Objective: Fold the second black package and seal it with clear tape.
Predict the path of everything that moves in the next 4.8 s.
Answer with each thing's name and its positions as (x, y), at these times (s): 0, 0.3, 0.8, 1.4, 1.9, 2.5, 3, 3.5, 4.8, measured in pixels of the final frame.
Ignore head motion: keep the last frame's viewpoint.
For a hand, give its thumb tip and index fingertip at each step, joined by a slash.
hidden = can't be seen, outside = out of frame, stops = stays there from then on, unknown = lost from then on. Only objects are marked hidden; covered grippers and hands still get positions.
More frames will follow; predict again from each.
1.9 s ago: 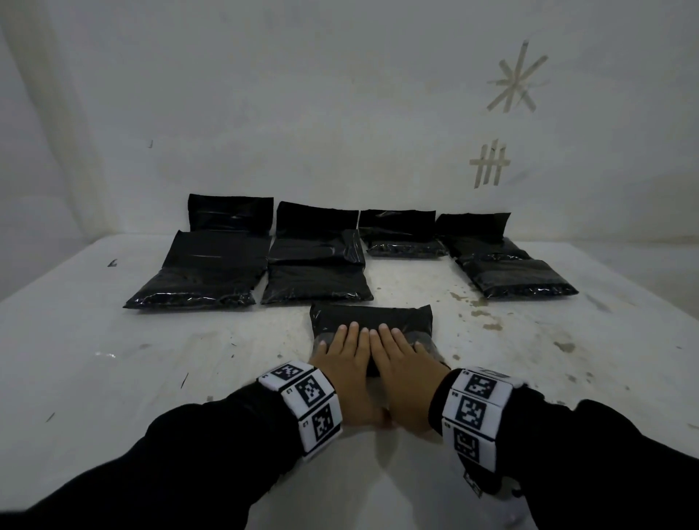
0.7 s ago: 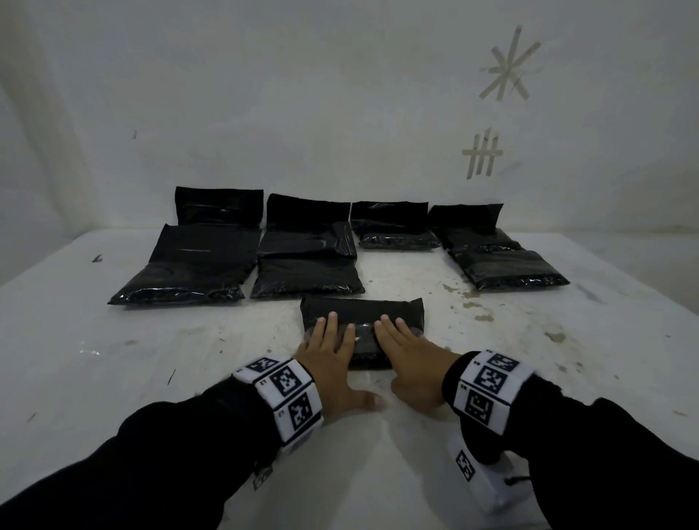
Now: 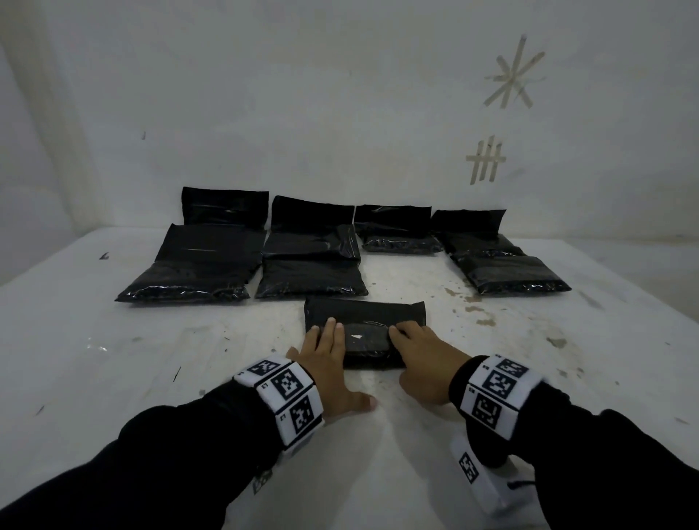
left hand: (378, 400)/(340, 321) (376, 400)/(339, 324) (355, 370)/(330, 323) (359, 390)/(333, 322) (347, 396)/(313, 331) (351, 399)/(315, 331) (355, 398)/(311, 327) (357, 397)/(314, 329) (393, 413)/(363, 323)
right hand: (402, 372)/(388, 320) (403, 378)/(393, 319) (398, 381)/(399, 325) (403, 387)/(396, 329) (410, 383)/(418, 335) (395, 387)/(417, 338) (397, 376)/(417, 330) (386, 394)/(415, 334) (378, 382)/(366, 324)

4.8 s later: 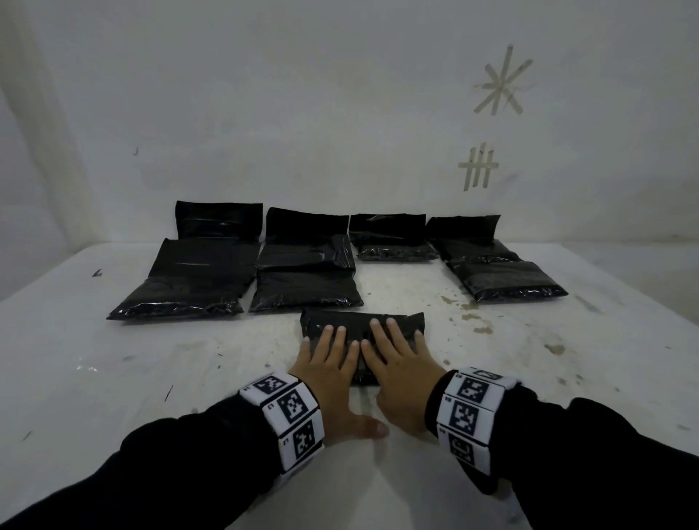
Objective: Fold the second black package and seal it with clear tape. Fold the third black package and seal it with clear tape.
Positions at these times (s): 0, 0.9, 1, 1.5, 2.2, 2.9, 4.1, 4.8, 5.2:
black plastic package: (362, 341) (362, 341) (362, 341) (362, 341) (363, 348) (411, 279) (411, 273) stops
black plastic package: (306, 281) (306, 281) (306, 281) (306, 281) (306, 281) (306, 281) (306, 281) (310, 273) (334, 321)
left hand: (390, 428)/(358, 335) (381, 411)/(356, 335) (379, 408)/(357, 335) (373, 415)/(344, 335) (335, 365)/(325, 329) (391, 304)/(392, 281) (294, 269)/(288, 260) (286, 282)/(277, 265) (300, 333)/(292, 319)
right hand: (374, 396)/(361, 336) (378, 386)/(371, 333) (386, 378)/(371, 332) (392, 374)/(382, 332) (391, 376)/(400, 357) (449, 298)/(442, 270) (362, 274)/(364, 273) (339, 277)/(349, 253) (369, 328)/(374, 296)

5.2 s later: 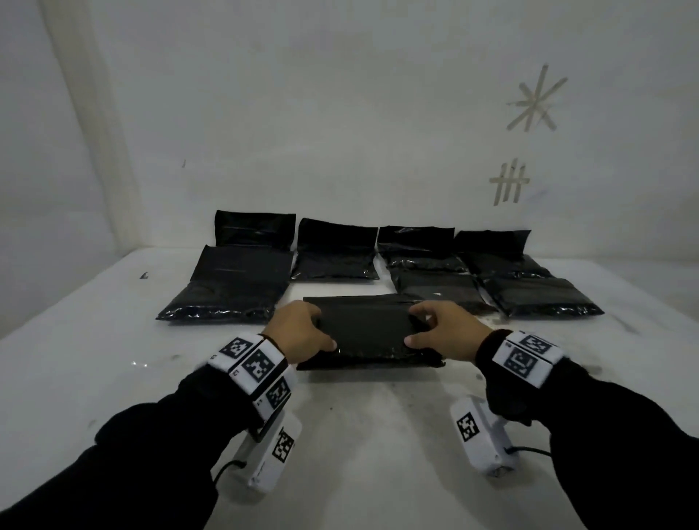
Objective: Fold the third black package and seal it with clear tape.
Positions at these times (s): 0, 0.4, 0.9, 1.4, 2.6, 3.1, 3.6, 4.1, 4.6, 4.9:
black plastic package: (369, 331) (374, 377) (371, 372) (372, 363) (366, 357) stops
left hand: (336, 341)/(328, 327) (334, 389)/(319, 371) (317, 329)/(302, 336) (321, 321)/(313, 326) (312, 292)/(313, 298) (311, 290)/(309, 293) (313, 290)/(311, 295) (312, 299)/(309, 304) (306, 300)/(306, 301) (315, 298)/(308, 300)
right hand: (402, 339)/(407, 308) (410, 388)/(412, 352) (422, 338)/(424, 337) (414, 328)/(418, 328) (419, 297)/(419, 306) (421, 296)/(416, 301) (422, 293)/(420, 305) (421, 300)/(428, 311) (421, 303)/(429, 311) (423, 311)/(422, 320)

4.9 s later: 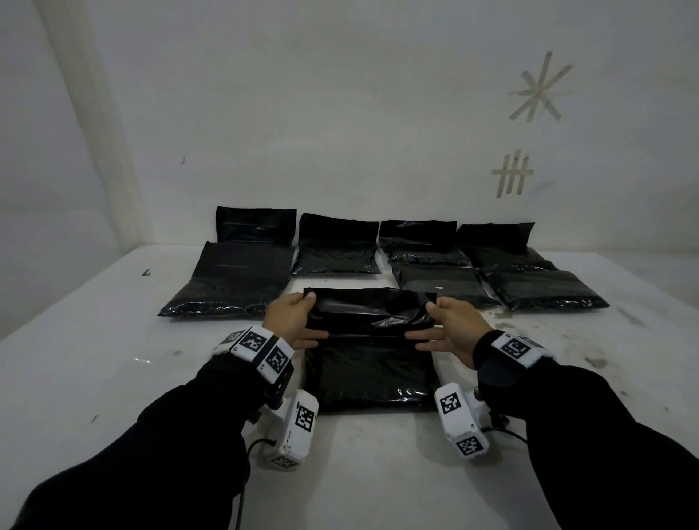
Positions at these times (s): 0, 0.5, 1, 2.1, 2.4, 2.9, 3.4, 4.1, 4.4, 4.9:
black plastic package: (369, 353) (372, 360) (375, 369) (380, 392) (376, 380) (376, 375) (381, 376) (389, 378) (392, 360) (386, 359)
left hand: (316, 293)/(309, 295) (310, 304)/(316, 315) (312, 318)/(311, 329) (319, 407)/(325, 378) (322, 392)/(328, 362) (328, 384)/(333, 360) (331, 383)/(338, 368) (355, 402)/(375, 367) (363, 381)/(378, 351) (369, 381)/(381, 352)
right hand: (425, 305)/(423, 314) (429, 312)/(431, 319) (428, 324)/(423, 324) (440, 384)/(438, 373) (439, 378)/(437, 368) (441, 372)/(436, 364) (438, 377)/(430, 373) (428, 393)/(409, 366) (428, 371)/(412, 349) (431, 365)/(399, 351)

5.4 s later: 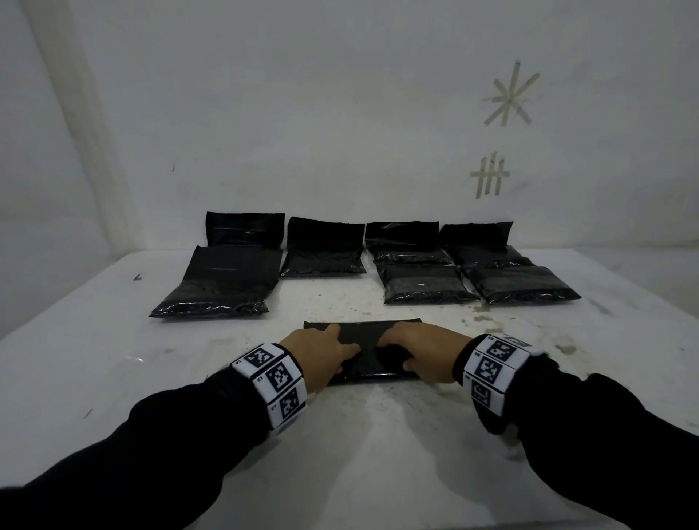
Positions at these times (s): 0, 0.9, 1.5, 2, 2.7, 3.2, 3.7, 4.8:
black plastic package: (367, 351) (370, 352) (380, 351) (412, 344) (429, 345) stops
left hand: (342, 364)/(360, 339) (340, 366)/(371, 334) (364, 360)/(382, 341) (397, 353)/(408, 340) (408, 346)/(414, 341) (413, 348)/(420, 343) (412, 351)/(429, 334) (406, 354)/(423, 346)
right hand: (402, 359)/(376, 343) (401, 363)/(371, 346) (409, 344)/(392, 336) (524, 328)/(511, 321) (536, 348)/(511, 337) (541, 354)/(530, 351) (551, 344)/(540, 345) (539, 301)/(549, 311)

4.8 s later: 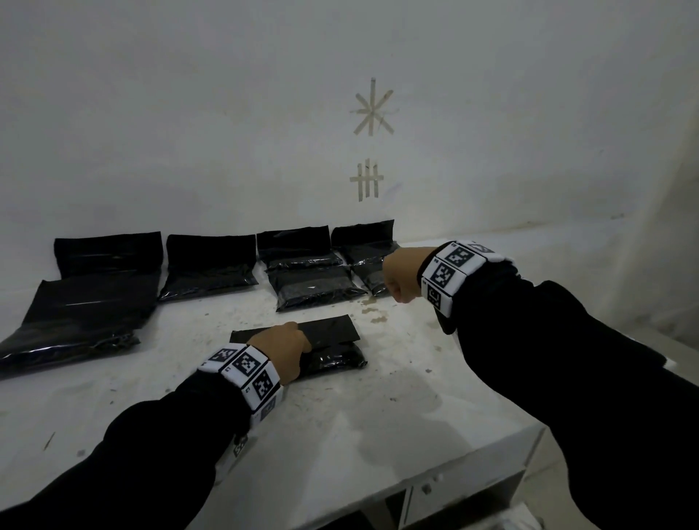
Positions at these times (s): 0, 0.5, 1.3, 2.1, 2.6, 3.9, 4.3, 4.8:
black plastic package: (315, 348) (290, 361) stops
strip of clear tape: hidden (336, 317) (314, 311) (306, 343) (300, 342) (285, 357) stops
left hand: (294, 357)/(313, 346) (311, 301)/(306, 332) (274, 333)/(274, 338) (263, 340)/(259, 346) (251, 336)/(254, 340) (233, 361)/(226, 365) (234, 363)/(224, 372) (236, 363)/(219, 372)
right hand: (399, 287)/(407, 294) (335, 248)/(333, 249) (358, 284)/(357, 281) (355, 340)/(358, 324) (343, 328)/(343, 319) (335, 352)/(344, 330) stops

